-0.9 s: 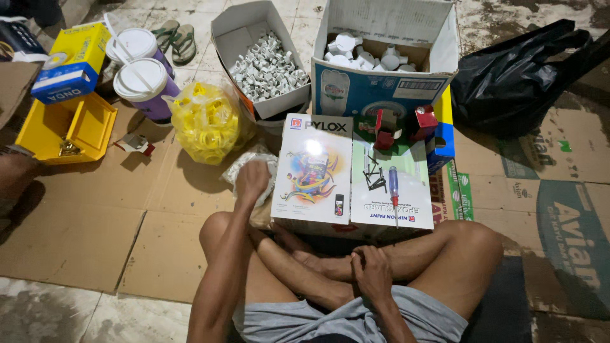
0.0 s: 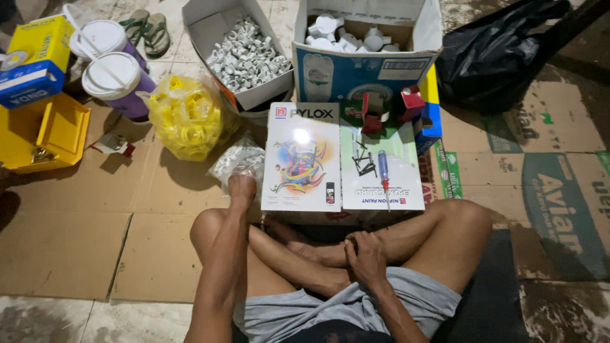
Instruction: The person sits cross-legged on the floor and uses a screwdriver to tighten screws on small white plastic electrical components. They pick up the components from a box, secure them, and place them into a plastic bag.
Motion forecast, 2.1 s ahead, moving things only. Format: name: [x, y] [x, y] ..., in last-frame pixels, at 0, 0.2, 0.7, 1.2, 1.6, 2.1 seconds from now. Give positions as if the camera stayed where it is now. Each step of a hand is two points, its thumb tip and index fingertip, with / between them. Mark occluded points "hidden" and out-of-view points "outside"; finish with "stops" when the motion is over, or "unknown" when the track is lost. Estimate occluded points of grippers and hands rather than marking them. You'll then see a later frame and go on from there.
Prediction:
small white plastic component: hidden hidden hidden [247, 176] [286, 172] [328, 176]
left hand: [247, 177]/[250, 172] [245, 181]/[246, 176] [246, 184]/[248, 186] [245, 180]/[248, 175] [289, 177]/[288, 159] [332, 177]/[334, 167]

